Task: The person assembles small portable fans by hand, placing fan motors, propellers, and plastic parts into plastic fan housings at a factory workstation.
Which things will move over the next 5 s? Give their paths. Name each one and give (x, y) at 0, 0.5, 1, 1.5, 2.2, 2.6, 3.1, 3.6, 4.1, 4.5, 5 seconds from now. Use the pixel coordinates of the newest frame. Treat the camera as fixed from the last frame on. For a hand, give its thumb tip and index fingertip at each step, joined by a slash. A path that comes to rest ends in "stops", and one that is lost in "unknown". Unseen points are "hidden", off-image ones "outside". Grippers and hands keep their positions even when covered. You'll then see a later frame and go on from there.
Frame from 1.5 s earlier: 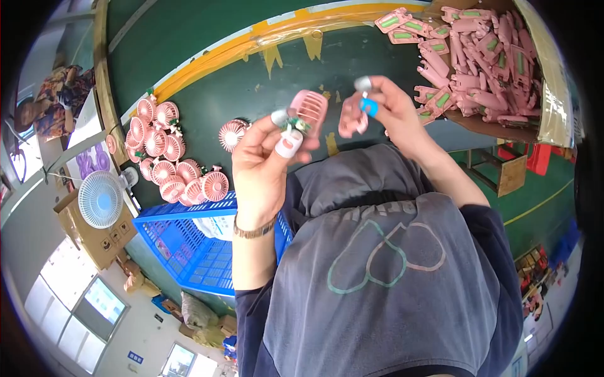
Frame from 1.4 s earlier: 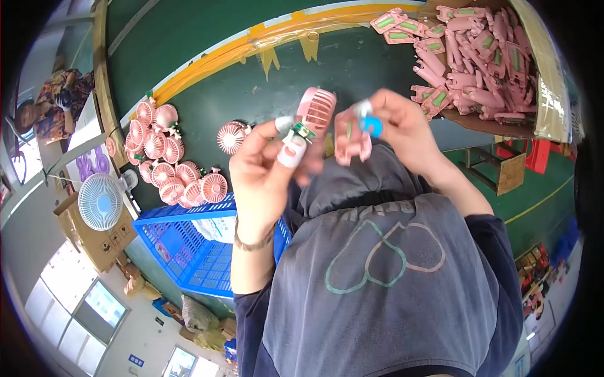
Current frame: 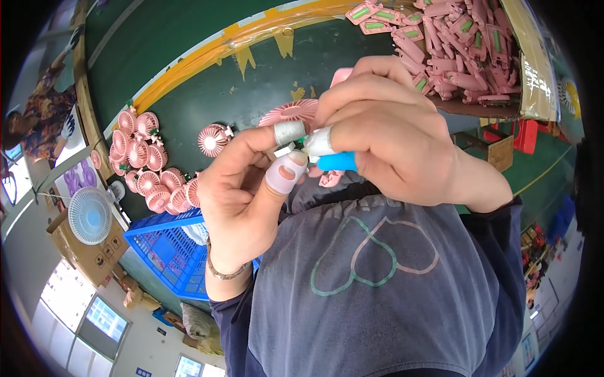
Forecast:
pink fan head with circuit board: (289, 115) (286, 114) (282, 126) (297, 130) (280, 102) hidden hidden hidden hidden hidden hidden
pink handle shell with battery: (335, 132) (323, 109) (340, 167) (359, 167) (312, 50) hidden hidden hidden hidden hidden hidden
pink fan head with circuit board: (213, 139) (213, 139) (213, 139) (213, 139) (213, 139) (213, 139) (215, 141) (283, 101) (310, 123) (362, 129) (352, 124)
pink handle shell with battery: hidden hidden hidden hidden hidden hidden (369, 36) (338, 81) (372, 162) (388, 187) (383, 183)
left hand: (296, 159)/(291, 123) (303, 154)/(298, 120) (319, 169)/(306, 149) (306, 165)/(298, 142) (256, 78)/(256, 63) (222, 17)/(220, 4) (246, 140)/(244, 131) (269, 131)/(255, 106) (316, 176)/(303, 142) (337, 181)/(337, 144) (331, 173)/(329, 146)
right hand: (340, 152)/(336, 139) (339, 132)/(333, 124) (341, 156)/(336, 144) (354, 146)/(351, 132) (310, 70)/(311, 53) (373, 4)/(371, 6) (366, 20)/(359, 18) (346, 69)/(340, 62) (361, 141)/(355, 134) (370, 172)/(370, 154) (364, 158)/(356, 151)

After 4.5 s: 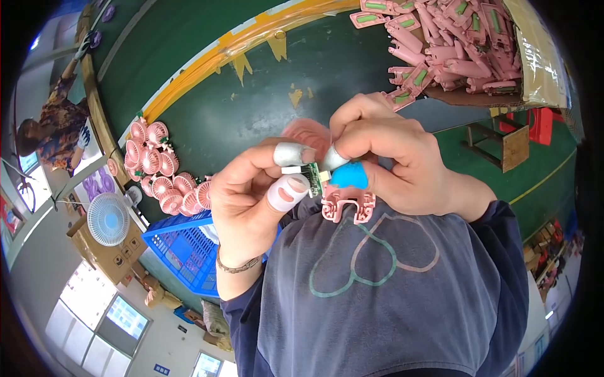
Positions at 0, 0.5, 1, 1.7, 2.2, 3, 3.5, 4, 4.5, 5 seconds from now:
pink fan head with circuit board: (307, 138) (289, 135) (241, 29) outside stops
pink handle shell with battery: (347, 193) (339, 189) (249, 5) outside stops
bunch of pink handle shells: hidden hidden (417, 66) (383, 56) (408, 65) (337, 72) (281, 83) stops
pink fan head with circuit board: hidden hidden hidden hidden hidden hidden (150, 161) (150, 161) (153, 159) (160, 150)
left hand: (298, 188)/(298, 152) (293, 181)/(292, 154) (233, 15)/(231, 9) (399, 56)/(400, 41) (485, 6)/outside (347, 64)/(348, 53) (265, 145)/(234, 143) (196, 151)/(189, 148) (169, 141)/(167, 130) (155, 148)/(152, 147)
right hand: (340, 177)/(338, 158) (333, 162)/(322, 157) (390, 131)/(409, 104) (397, 101)/(420, 92) (460, 68)/(456, 67) (354, 83)/(375, 73) (366, 135)/(363, 105) (332, 81)/(320, 65) (276, 55)/(264, 54) (272, 68)/(259, 69)

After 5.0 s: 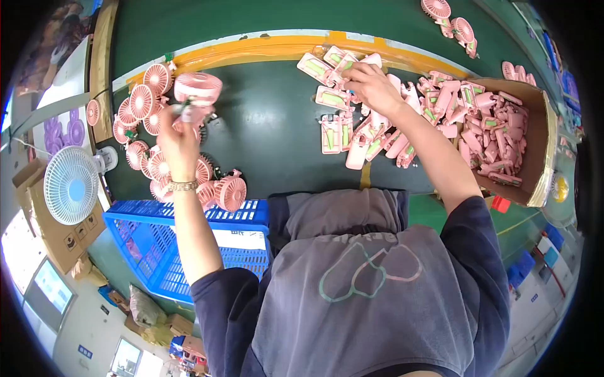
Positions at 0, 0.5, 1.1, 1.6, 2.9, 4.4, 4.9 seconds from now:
pink fan head with circuit board: (192, 118) (283, 151) (308, 200) (272, 202) hidden hidden hidden
pink handle shell with battery: hidden (334, 152) (313, 294) (300, 299) (298, 4) outside outside
pink fan head with circuit board: (198, 89) (291, 97) (291, 97) (291, 97) (291, 97) (358, 123) (293, 156)
pink handle shell with battery: hidden (338, 70) (338, 70) (338, 70) (340, 60) (405, 219) (404, 209)
left hand: (186, 114)/(180, 110) (264, 139)/(260, 132) (301, 230)/(293, 197) (296, 242)/(297, 211) (293, 11)/outside (339, 176)/(337, 141) (323, 192)/(323, 165)
right hand: (358, 90)/(346, 84) (337, 135)/(333, 131) (325, 240)/(321, 237) (319, 244)/(309, 235) (357, 72)/(349, 57) (387, 180)/(373, 179) (384, 204)/(387, 194)

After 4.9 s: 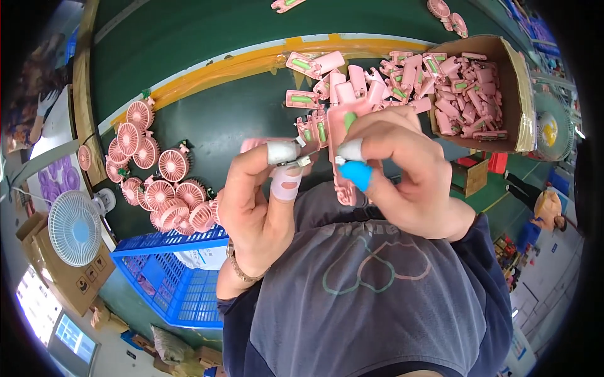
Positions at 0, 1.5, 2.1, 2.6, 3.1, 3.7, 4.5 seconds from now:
pink fan head with circuit board: (264, 147) (275, 145) (278, 22) hidden hidden hidden hidden
pink handle shell with battery: (347, 146) (312, 172) (374, 38) (387, 10) stops
pink fan head with circuit board: (173, 164) (173, 164) (173, 164) (167, 166) (183, 160) (227, 136) (239, 165)
pink handle shell with battery: (328, 62) (328, 62) (328, 65) (334, 67) (288, 116) (284, 115) (279, 122)
left hand: (295, 171)/(289, 146) (293, 179)/(287, 165) (266, 17)/(264, 13) (197, 146)/(181, 137) (212, 141)/(204, 136) (228, 141)/(217, 129) (244, 171)/(232, 168)
right hand: (357, 172)/(355, 159) (317, 164)/(315, 150) (346, 70)/(338, 55) (348, 69)/(337, 56) (309, 122)/(294, 107) (290, 118)/(291, 107) (280, 121)/(282, 110)

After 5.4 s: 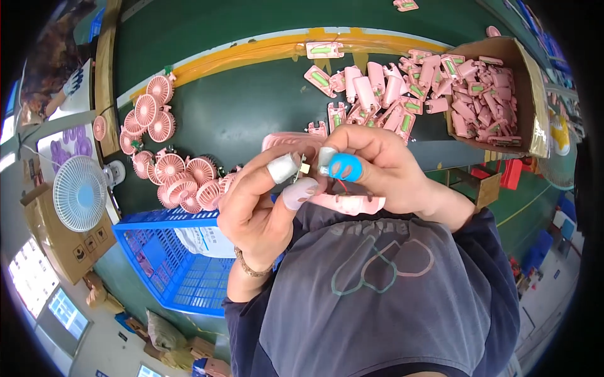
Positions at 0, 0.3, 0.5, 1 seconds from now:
pink fan head with circuit board: (288, 144) (289, 159) (271, 153) (279, 101)
pink handle shell with battery: (347, 203) (355, 217) (341, 215) (329, 163)
left hand: (313, 185)/(296, 163) (318, 194)/(303, 173) (313, 195)/(297, 174) (302, 161)/(296, 145)
right hand: (337, 164)/(322, 169) (337, 174)/(323, 181) (324, 174)/(311, 182) (313, 136)/(311, 151)

